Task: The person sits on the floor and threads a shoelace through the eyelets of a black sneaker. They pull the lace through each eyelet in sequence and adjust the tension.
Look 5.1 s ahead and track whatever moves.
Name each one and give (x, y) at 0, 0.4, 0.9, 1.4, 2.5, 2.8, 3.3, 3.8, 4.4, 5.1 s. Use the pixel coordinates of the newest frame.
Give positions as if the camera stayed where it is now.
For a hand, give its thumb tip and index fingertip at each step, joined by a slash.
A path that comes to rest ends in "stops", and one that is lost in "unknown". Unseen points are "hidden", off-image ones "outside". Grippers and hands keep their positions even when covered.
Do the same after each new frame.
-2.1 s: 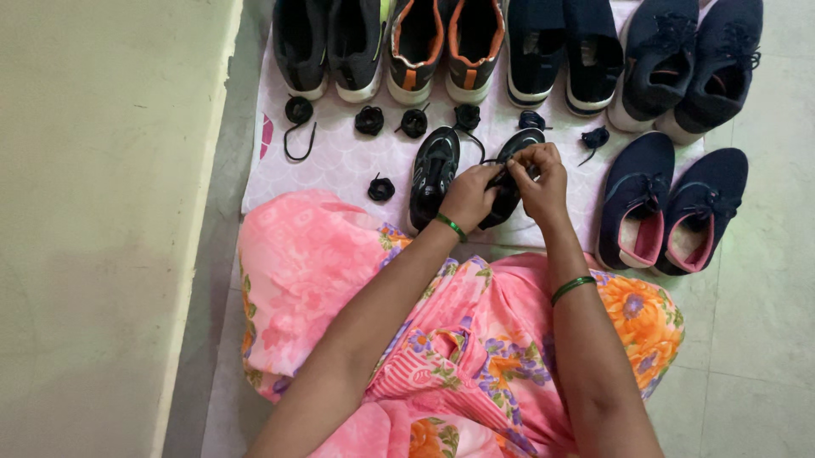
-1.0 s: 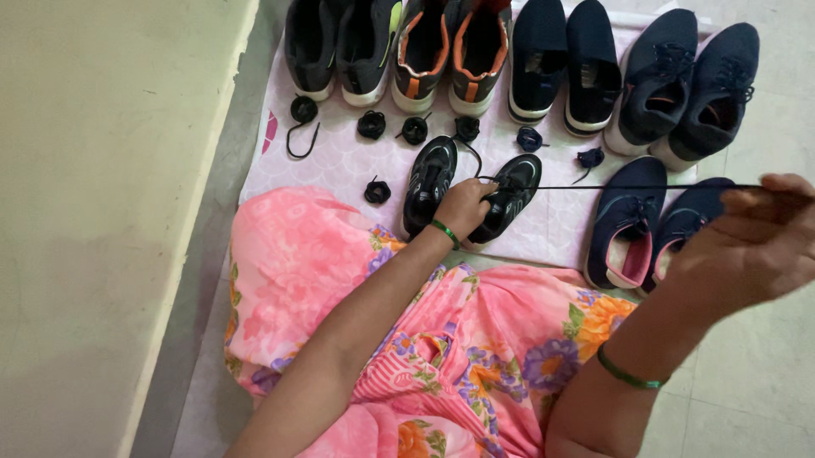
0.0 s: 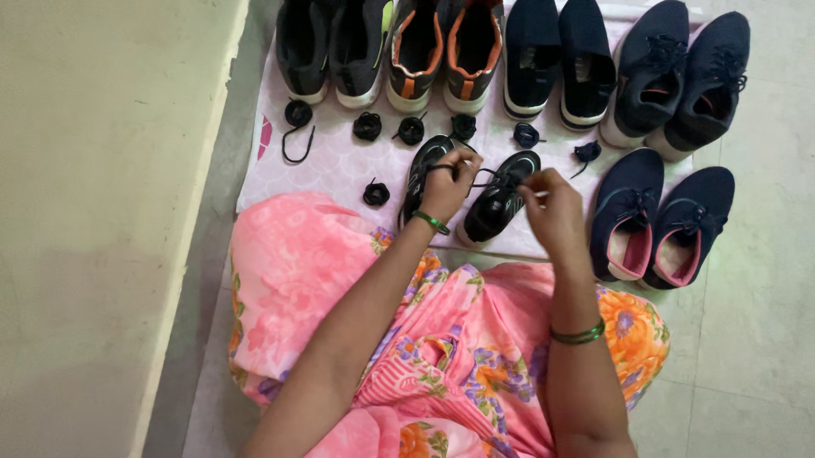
black shoelace: (490, 186) (483, 179) (487, 177) (488, 175) (494, 173) (498, 162) (504, 156) (510, 167) (520, 186) (522, 191)
left hand: (481, 166)/(482, 166) (495, 187)/(496, 184) (497, 181)/(497, 176) (503, 176)/(491, 180) (502, 179)/(494, 174) (501, 153)/(504, 161) (476, 88)/(487, 98) (513, 133)/(520, 133) (525, 181)/(521, 179) (522, 190)/(518, 189)
right hand: (519, 187)/(526, 182) (500, 210)/(517, 205) (500, 213)/(517, 207) (502, 213)/(519, 213) (511, 213)/(515, 224) (509, 214)/(516, 224) (510, 202)/(521, 201) (517, 202)/(520, 196) (524, 205)/(524, 197) (524, 208)/(521, 197)

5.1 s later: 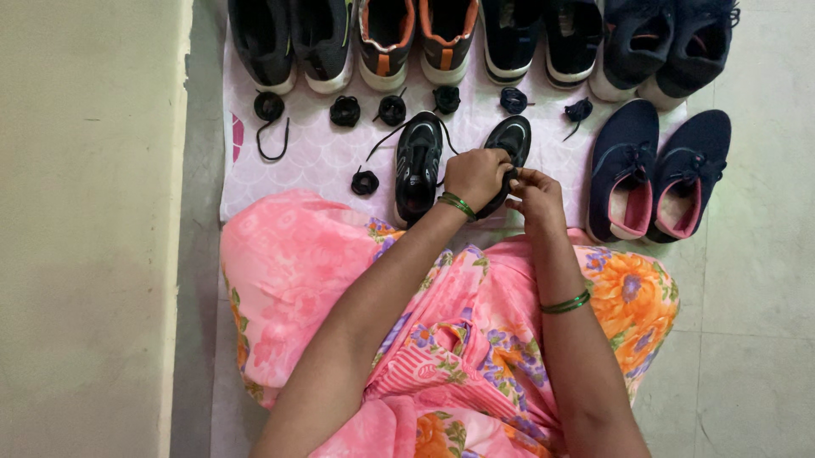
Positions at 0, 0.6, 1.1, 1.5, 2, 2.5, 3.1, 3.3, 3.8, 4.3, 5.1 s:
black shoelace: (509, 167) (508, 168) (505, 168) (506, 169) (508, 172) (509, 160) (533, 167) (534, 169) (536, 173) (524, 178) (515, 170)
left hand: (510, 165)/(505, 165) (507, 167)/(500, 167) (505, 169)/(500, 166) (505, 171)/(499, 166) (507, 168)/(501, 168) (482, 179)/(474, 131) (482, 178)/(461, 118) (479, 177)/(456, 119) (482, 180)/(481, 139) (500, 180)/(494, 157) (490, 172)/(492, 151)
right hand: (514, 183)/(510, 172) (511, 181)/(508, 172) (509, 181)/(508, 172) (507, 181)/(506, 172) (517, 173)/(509, 173) (540, 165)/(540, 168) (741, 181)/(733, 179) (781, 210)/(774, 206) outside/(812, 210) (557, 169)/(551, 151) (522, 180)/(526, 175)

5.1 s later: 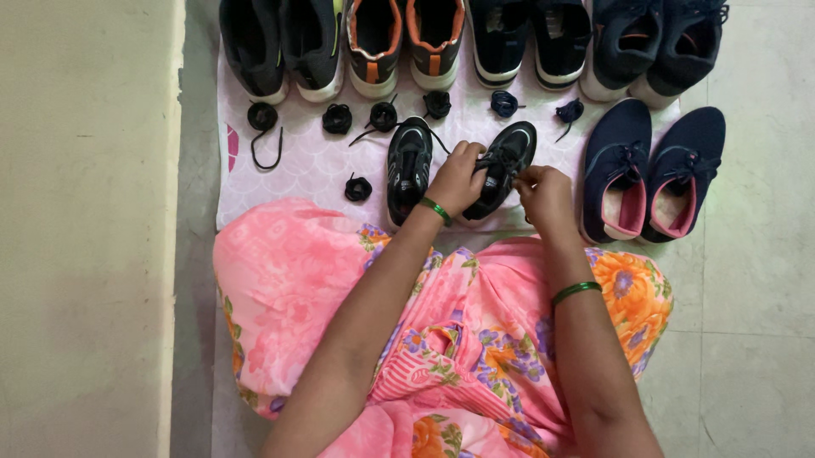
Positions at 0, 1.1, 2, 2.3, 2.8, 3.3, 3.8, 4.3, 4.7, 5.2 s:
small black sneaker: (502, 170) (495, 169) (496, 169) (499, 170) (495, 164) stops
black shoelace: (509, 169) (486, 159) (488, 158) (491, 160) (484, 158) (469, 149) (457, 145) (455, 156) (472, 151) (475, 148)
left hand: (484, 172)/(485, 151) (480, 162)/(481, 158) (480, 160)/(487, 158) (484, 163)/(489, 160) (471, 151)/(470, 148) (440, 130)/(443, 132) (315, 73)/(322, 77) (321, 112)/(321, 113) (471, 143)/(462, 147) (471, 134)/(481, 127)
right hand: (517, 180)/(521, 175) (497, 165)/(500, 160) (490, 166)/(495, 165) (488, 168)/(497, 170) (491, 181)/(513, 163) (464, 203)/(477, 200) (466, 199)/(482, 200) (465, 199)/(482, 198) (466, 204)/(480, 200) (464, 207)/(479, 202)

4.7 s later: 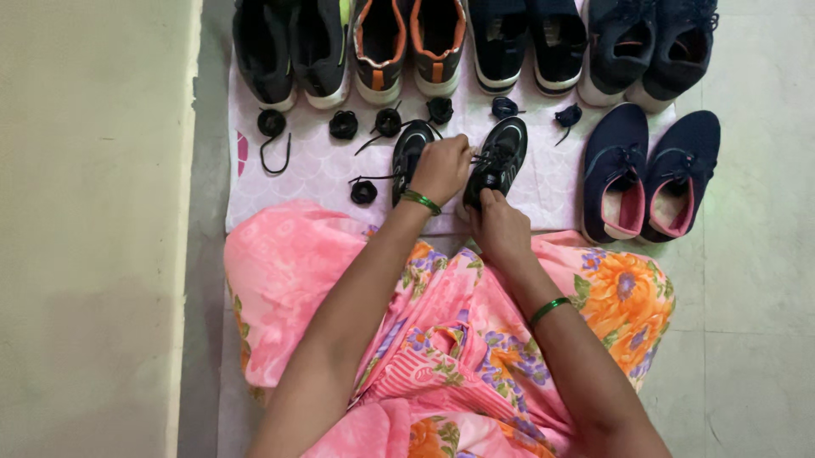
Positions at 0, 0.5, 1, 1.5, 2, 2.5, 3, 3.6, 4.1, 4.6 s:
black shoelace: (475, 155) (478, 154) (478, 151) (497, 152) (498, 154) (506, 161) (482, 153) (479, 151) (480, 150) (502, 155)
left hand: (473, 147)/(465, 152) (474, 140)/(484, 133) (404, 91)/(402, 79) (493, 153)/(483, 126) (499, 163)/(497, 140) (509, 162)/(508, 158) (515, 172)/(514, 168) (510, 173)/(512, 165) (508, 166)/(506, 164) (504, 165)/(503, 146)
right hand: (470, 207)/(483, 203) (468, 210)/(482, 205) (468, 204)/(484, 200) (502, 181)/(521, 176) (516, 176)/(520, 175) (519, 177)/(517, 173) (519, 177)/(518, 170) (522, 173)/(516, 168) (519, 175)/(517, 167) (521, 168)/(520, 167)

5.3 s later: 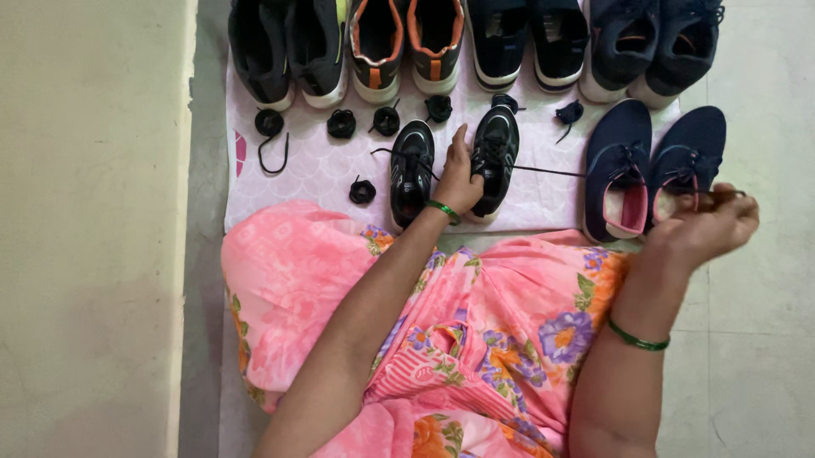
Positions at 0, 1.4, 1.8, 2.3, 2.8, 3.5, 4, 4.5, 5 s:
small black sneaker: (490, 162) (513, 183) (470, 187) (489, 220) (531, 197) (509, 178) (491, 178) stops
black shoelace: (520, 168) (533, 192) (491, 195) (499, 214) (534, 194) (507, 162) (500, 176) (510, 189) (507, 183)
left hand: (473, 177)/(463, 124) (497, 187)/(491, 177) (475, 191)/(471, 194) (466, 193)/(464, 198) (465, 190)/(463, 186) (511, 211)/(519, 201) (498, 188)/(499, 179) (475, 168)/(481, 159) (499, 170)/(501, 166)
right hand: (749, 199)/(737, 195) (541, 194)/(541, 191) (489, 200)/(497, 208) (533, 209)/(537, 209) (611, 205)/(622, 211) (537, 183)/(526, 174) (509, 202)/(499, 193) (568, 183)/(562, 179) (509, 189)/(515, 185)

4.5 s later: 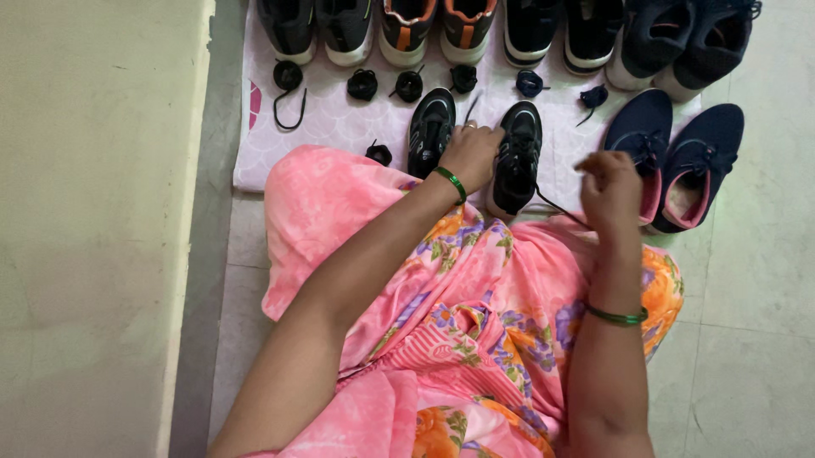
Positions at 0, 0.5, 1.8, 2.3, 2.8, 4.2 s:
black shoelace: (526, 176) (524, 169) (513, 162) (518, 162) (535, 163) (533, 151)
left hand: (492, 152)/(499, 143) (516, 156)/(518, 153) (510, 161)/(505, 162) (516, 159)/(512, 158) (511, 153)/(512, 156) (511, 156)/(519, 149)
right hand: (585, 173)/(580, 169) (528, 174)/(534, 171) (517, 170)/(522, 167) (521, 167)/(527, 166) (611, 146)/(596, 159) (547, 150)/(544, 142)

